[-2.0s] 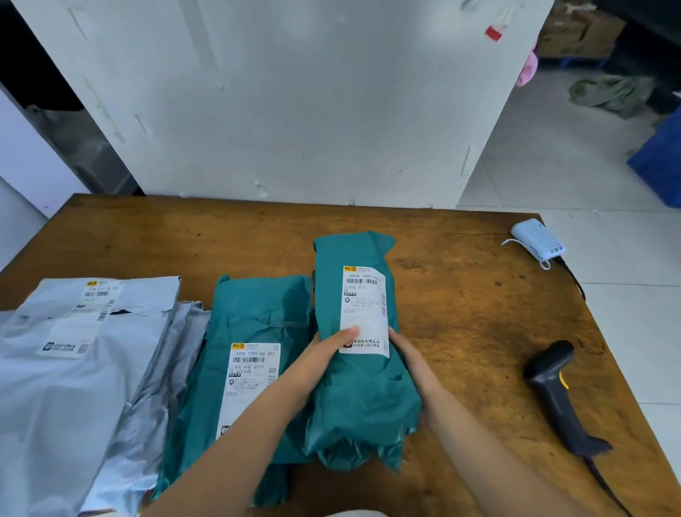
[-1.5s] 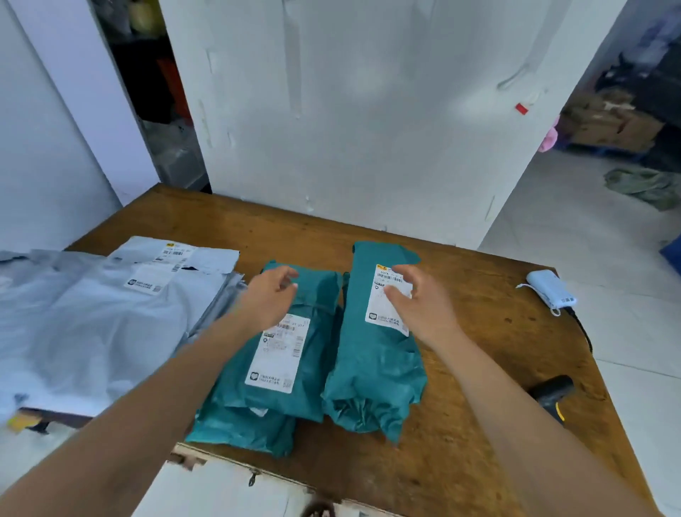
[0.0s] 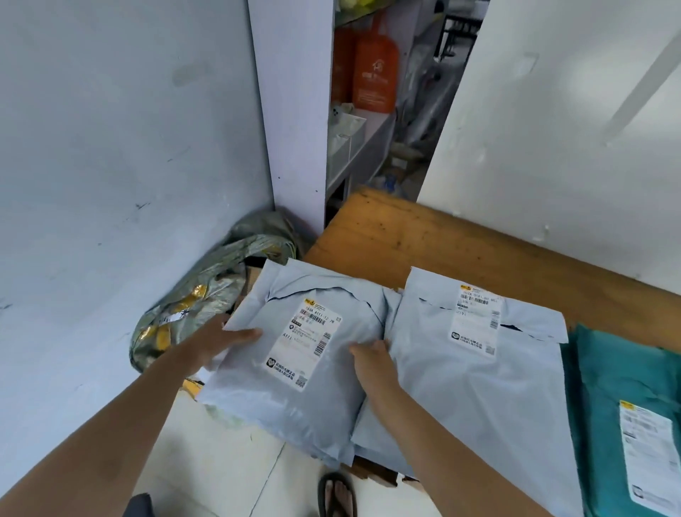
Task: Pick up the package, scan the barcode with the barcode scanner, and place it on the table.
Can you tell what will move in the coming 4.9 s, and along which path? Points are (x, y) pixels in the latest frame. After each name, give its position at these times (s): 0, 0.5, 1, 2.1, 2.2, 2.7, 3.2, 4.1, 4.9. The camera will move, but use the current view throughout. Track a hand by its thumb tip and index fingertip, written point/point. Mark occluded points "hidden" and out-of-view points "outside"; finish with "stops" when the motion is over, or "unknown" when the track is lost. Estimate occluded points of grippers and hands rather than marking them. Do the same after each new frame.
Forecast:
stack of plump grey mailer bags: (298, 360) (300, 352) (250, 325) hidden hidden hidden hidden outside outside
left hand: (263, 328)/(249, 318) (253, 312)/(267, 318) (222, 284)/(242, 283) unknown
right hand: (352, 345)/(361, 346) (332, 310)/(353, 342) (270, 302)/(289, 306) unknown

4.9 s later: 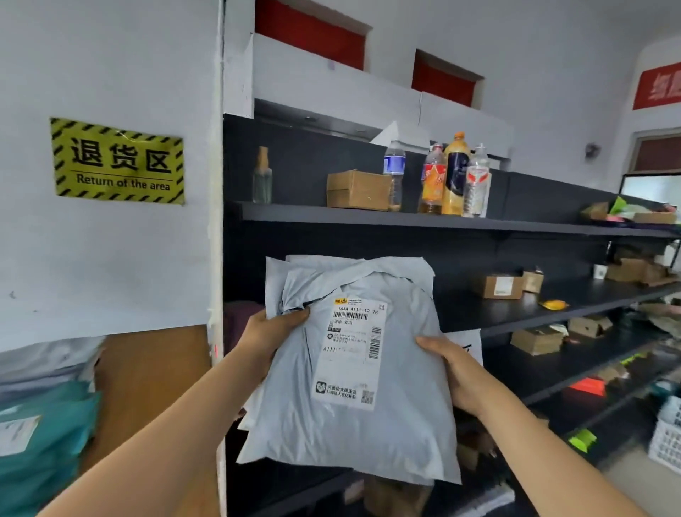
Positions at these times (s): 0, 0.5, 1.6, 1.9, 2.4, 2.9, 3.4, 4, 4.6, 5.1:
stack of plump grey mailer bags: (351, 368) (376, 275) hidden hidden hidden hidden hidden hidden hidden hidden
stack of flat grey mailer bags: (48, 365) (48, 365) (48, 365) (48, 365) (48, 365) (48, 365) (48, 365) (22, 378) (32, 391) (60, 349)
left hand: (311, 314)/(303, 313) (294, 263)/(274, 266) unknown
right hand: (410, 343)/(402, 326) (366, 267)/(370, 270) unknown

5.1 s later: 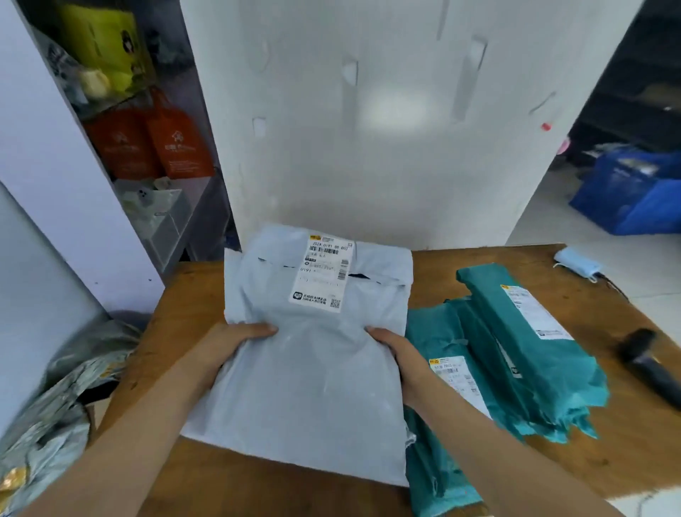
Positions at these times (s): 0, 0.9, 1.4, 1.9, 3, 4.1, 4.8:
stack of flat grey mailer bags: (314, 352) outside outside outside outside (495, 66) (468, 62)
left hand: (281, 333)/(278, 324) outside outside outside outside (490, 58)/(479, 64) (456, 62)/(451, 66)
right hand: (362, 333)/(355, 333) outside outside outside outside (478, 51)/(476, 56) (441, 57)/(430, 59)

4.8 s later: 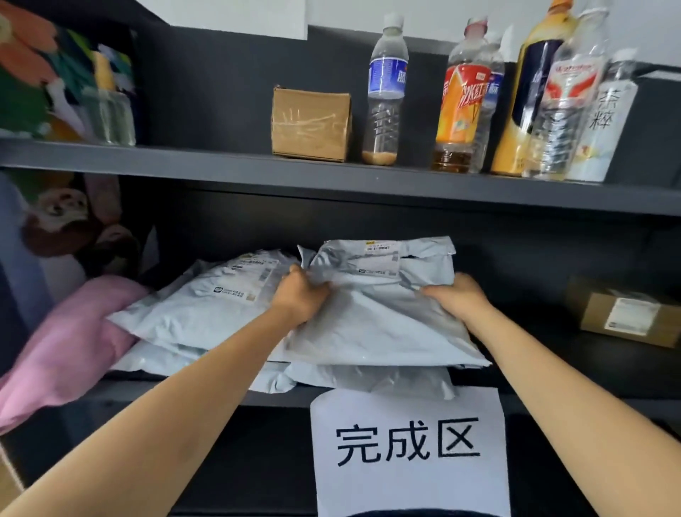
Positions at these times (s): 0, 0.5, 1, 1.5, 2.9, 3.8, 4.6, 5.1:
stack of flat grey mailer bags: (381, 314) (358, 320) stops
stack of flat teal mailer bags: hidden hidden hidden hidden outside (27, 361) (56, 321) outside
left hand: (329, 281)/(303, 274) outside outside unknown
right hand: (416, 287)/(428, 287) (99, 419)/(149, 376) outside outside outside (25, 329)/(26, 360) (41, 297)/(51, 311) outside

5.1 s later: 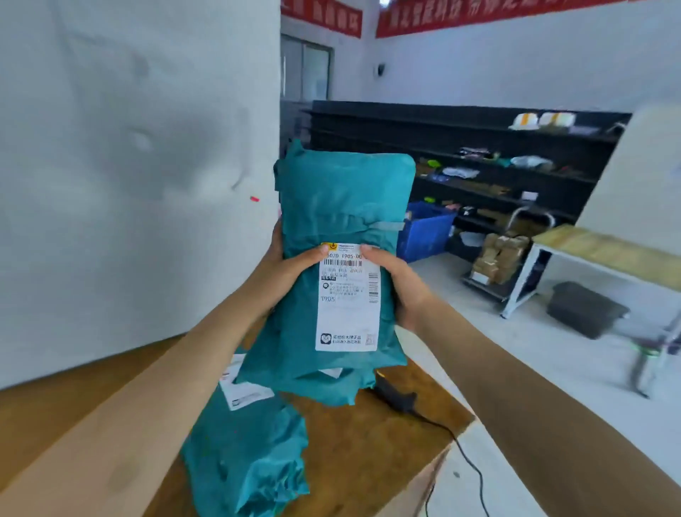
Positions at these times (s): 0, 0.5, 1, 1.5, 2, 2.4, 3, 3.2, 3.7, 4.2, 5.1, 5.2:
stack of flat teal mailer bags: (338, 277) (605, 289) (584, 231) (526, 199) (432, 176) (382, 169) (299, 153) (269, 150) (205, 147) (182, 157) (240, 136) (240, 136)
left hand: (333, 247)/(315, 218) (647, 261)/(619, 225) (608, 201)/(588, 179) (556, 175)/(537, 163) (455, 156)/(445, 142) (396, 152)/(386, 140) (306, 137)/(296, 129) (269, 135)/(257, 129) (192, 131)/(180, 131) (165, 141)/(159, 144) (274, 163)/(275, 162) (294, 168)/(292, 168)
right hand: (354, 254)/(343, 262) (661, 272)/(636, 275) (622, 205)/(608, 211) (563, 177)/(549, 181) (456, 157)/(446, 162) (400, 151)/(388, 156) (306, 136)/(298, 141) (274, 133)/(270, 137) (199, 133)/(198, 136) (161, 143)/(150, 145) (271, 157)/(267, 159) (286, 159)/(283, 161)

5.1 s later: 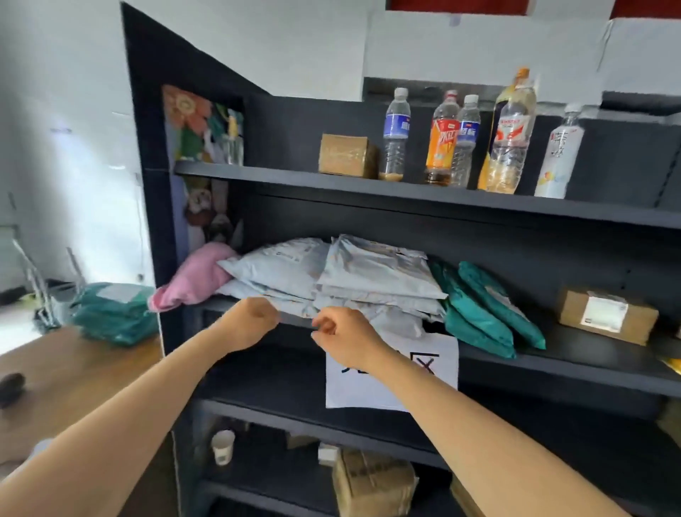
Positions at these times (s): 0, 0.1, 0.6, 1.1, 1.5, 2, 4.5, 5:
stack of narrow crumpled teal mailer bags: (115, 311) (115, 311) (115, 311) (115, 311) (115, 311) (115, 311) outside outside
left hand: (272, 323)/(276, 328) (212, 341)/(215, 339) outside outside outside outside outside unknown
right hand: (316, 333)/(312, 328) (261, 338)/(260, 332) outside outside outside outside outside unknown

